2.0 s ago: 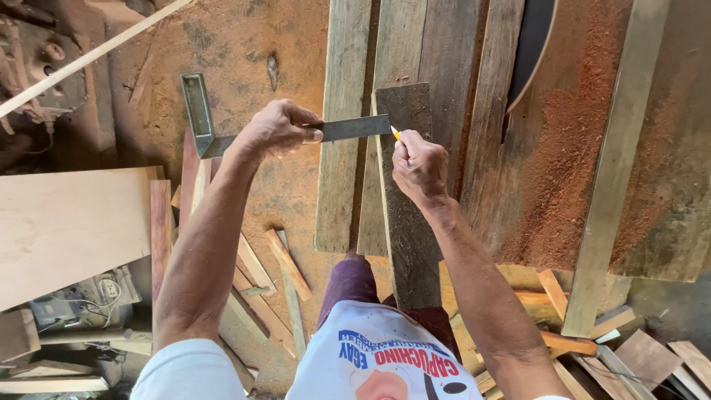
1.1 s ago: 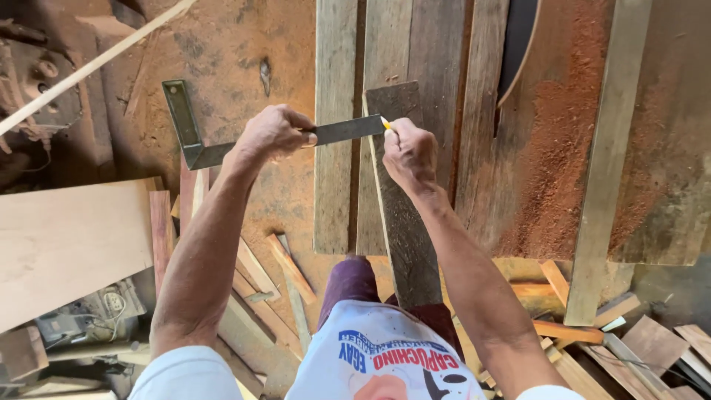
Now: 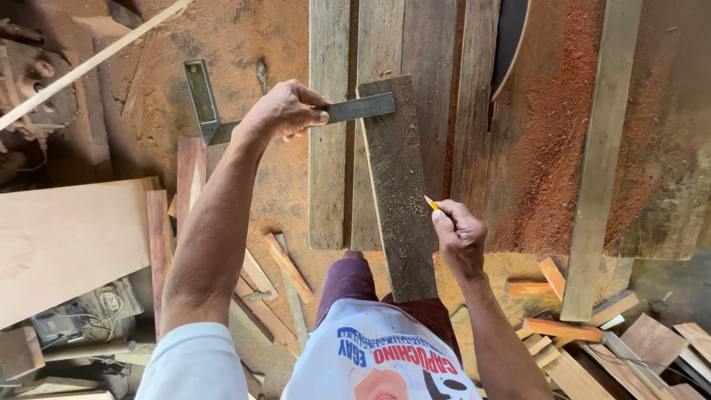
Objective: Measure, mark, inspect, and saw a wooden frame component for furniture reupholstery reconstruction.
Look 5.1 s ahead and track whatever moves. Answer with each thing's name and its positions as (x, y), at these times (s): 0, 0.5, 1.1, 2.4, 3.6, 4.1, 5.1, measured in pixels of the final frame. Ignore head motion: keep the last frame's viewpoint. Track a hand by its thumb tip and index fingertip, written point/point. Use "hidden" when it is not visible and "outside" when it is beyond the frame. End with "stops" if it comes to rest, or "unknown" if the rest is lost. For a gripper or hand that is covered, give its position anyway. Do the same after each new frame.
metal try square: (295, 119) (293, 116) (290, 113) (278, 173) (298, 189) stops
yellow pencil: (433, 206) (427, 209) (425, 208) (440, 228) (409, 262) (409, 238) (377, 219)
left hand: (324, 117)/(330, 110) (320, 114)/(324, 106) (318, 110)/(324, 104) (295, 172)/(301, 169) (326, 194)/(338, 172) stops
right hand: (437, 213)/(435, 204) (431, 216)/(429, 208) (430, 215)/(428, 207) (444, 236)/(441, 227) (411, 269)/(406, 268) (409, 246)/(409, 239) (379, 223)/(379, 219)

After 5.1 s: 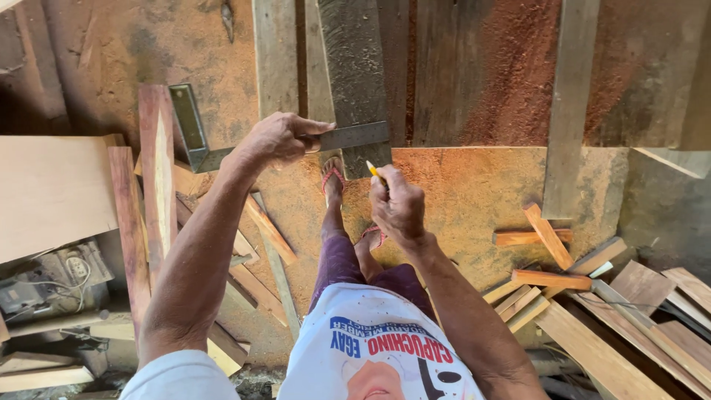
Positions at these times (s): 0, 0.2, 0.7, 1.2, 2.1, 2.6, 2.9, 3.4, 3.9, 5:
metal try square: (289, 146) (289, 143) (287, 142) (284, 142) (264, 153) (265, 155) (266, 154) (266, 150) stops
yellow pencil: (374, 171) (382, 168) (390, 166) (380, 151) (380, 146) (380, 145) (387, 140) (420, 164) (416, 163) (363, 156)
left hand: (319, 145)/(333, 126) (319, 142)/(333, 124) (323, 142)/(335, 122) (322, 141)/(336, 123) (305, 151)/(316, 134) (304, 151)/(316, 135) (304, 150)/(314, 134) stops
right hand: (377, 175)/(377, 171) (385, 174)/(383, 172) (387, 179)/(389, 167) (377, 156)/(379, 155) (377, 152)/(379, 161) (387, 147)/(381, 158) (394, 142)/(387, 148) (426, 172)/(425, 166) (420, 171)/(420, 164) (366, 160)/(366, 168)

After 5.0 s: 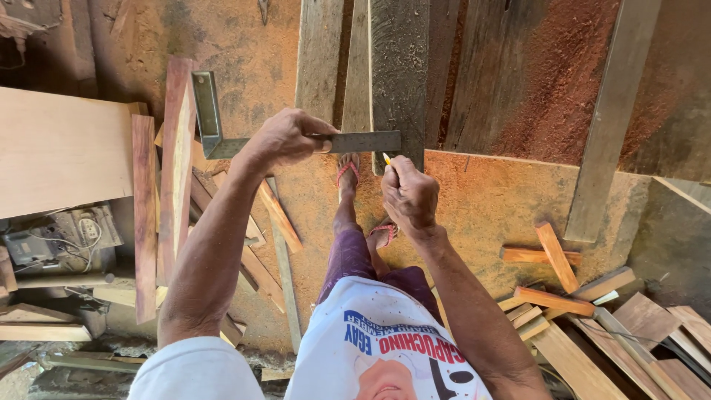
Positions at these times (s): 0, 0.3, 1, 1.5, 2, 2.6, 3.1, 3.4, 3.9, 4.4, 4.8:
metal try square: (300, 144) (278, 158) (283, 155) (283, 157) (320, 58) (343, 39) (336, 20) stops
long gray wooden strip: (618, 78) (618, 78) (618, 78) (618, 78) (618, 78) (668, 34) (680, 10) (409, 78) (393, 63) (400, 63) (396, 74)
left hand: (324, 147)/(336, 134) (302, 157)/(310, 147) (313, 158)/(321, 146) (311, 157)/(319, 148) (321, 45)/(322, 41) (341, 42)/(325, 29) (370, 44)/(364, 34) (408, 24)/(375, 4) (379, 42)/(345, 0) (400, 46)/outside (400, 44)/outside
right hand: (389, 165)/(389, 173) (386, 169)/(386, 174) (384, 168)/(387, 170) (391, 160)/(387, 170) (575, 186)/(582, 180) (556, 199)/(567, 201) (536, 212)/(553, 213) (405, 233)/(407, 227) (389, 240)/(390, 232) stops

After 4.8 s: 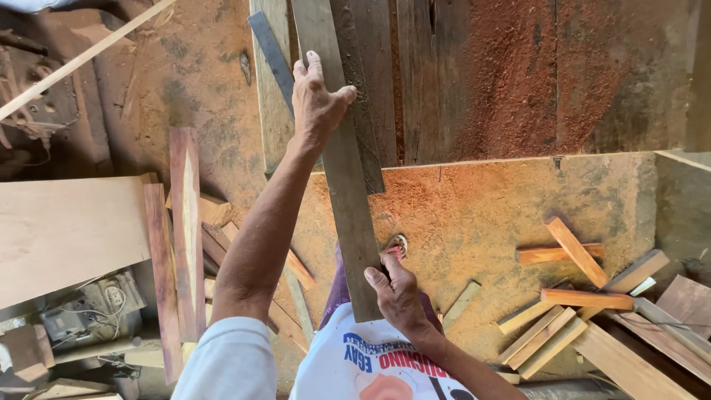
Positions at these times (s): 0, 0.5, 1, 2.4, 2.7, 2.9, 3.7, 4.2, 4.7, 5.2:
yellow pencil: hidden hidden hidden outside (325, 50) (382, 67) (540, 115) (615, 137) (624, 116) (624, 116)
short dark wooden plank: (360, 83) (360, 83) (360, 83) (360, 83) (360, 83) (360, 83) (360, 83) (335, 114) (371, 140) (388, 149)
long gray wooden strip: (337, 128) (334, 127) (328, 118) (317, 115) (320, 124) (323, 126) (560, 45) (610, 12) stops
left hand: (350, 92)/(304, 51) (348, 90)/(303, 51) (344, 95)/(306, 57) (337, 138)/(308, 75) (336, 136)/(308, 75) (336, 132)/(304, 69) (367, 156)/(315, 123) (354, 166)/(303, 127) (402, 195)/(350, 156) (378, 129)/(351, 112)
right hand: (369, 270)/(369, 262) (370, 262)/(370, 259) (370, 263)/(370, 264) outside (362, 68)/(354, 72) (382, 225)/(374, 222) (498, 259)/(499, 243) (608, 149)/(612, 154) (403, 277)/(428, 214) (392, 258)/(425, 203)

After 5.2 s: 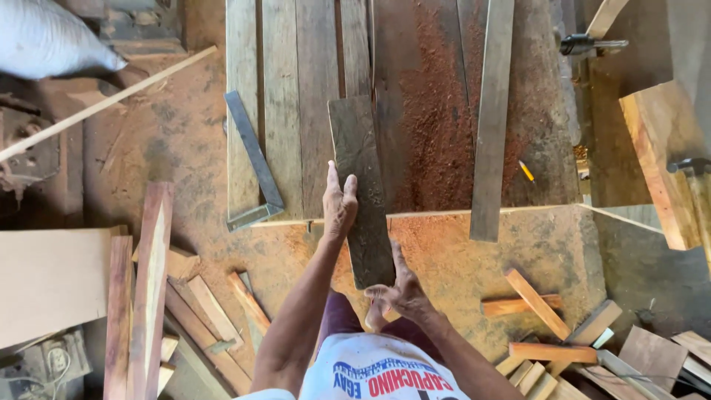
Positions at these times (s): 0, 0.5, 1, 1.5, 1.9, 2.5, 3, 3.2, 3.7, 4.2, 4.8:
short dark wooden plank: (362, 192) (371, 181) (369, 173) (371, 172) (369, 174) (368, 172) stops
left hand: (353, 174)/(329, 159) (360, 161)/(339, 140) (361, 157)/(339, 136) (362, 154)/(341, 131) (360, 157)/(339, 135) (366, 148)/(337, 125) (365, 147)/(337, 125) (365, 145)/(337, 122) (365, 144)/(338, 121) stops
right hand: (367, 292)/(395, 240) (383, 247)/(397, 226) (388, 242)/(396, 221) (390, 242)/(396, 223) (387, 235)/(393, 220) stops

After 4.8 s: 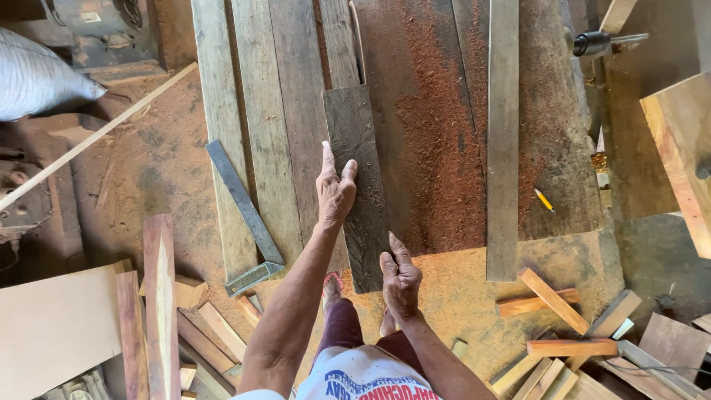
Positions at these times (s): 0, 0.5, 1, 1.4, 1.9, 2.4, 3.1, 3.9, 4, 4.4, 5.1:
short dark wooden plank: (358, 189) (357, 188) (358, 186) (360, 184) (360, 177) (360, 173) (361, 165) (361, 156) stops
left hand: (352, 163)/(322, 141) (352, 160)/(323, 137) (352, 157)/(324, 136) (354, 156)/(325, 133) (354, 149)/(325, 127) (353, 144)/(325, 122) (354, 137)/(326, 115) (355, 129)/(327, 106) (355, 129)/(326, 106) (353, 124)/(324, 104) (349, 126)/(316, 107)
right hand: (385, 256)/(389, 237) (385, 254)/(389, 235) (385, 252)/(389, 233) (384, 250)/(389, 233) (384, 245)/(390, 227) (385, 240)/(389, 223) (386, 232)/(391, 216) (387, 224)/(393, 208) (387, 223)/(392, 207) (387, 219)/(391, 204) (392, 212)/(392, 200)

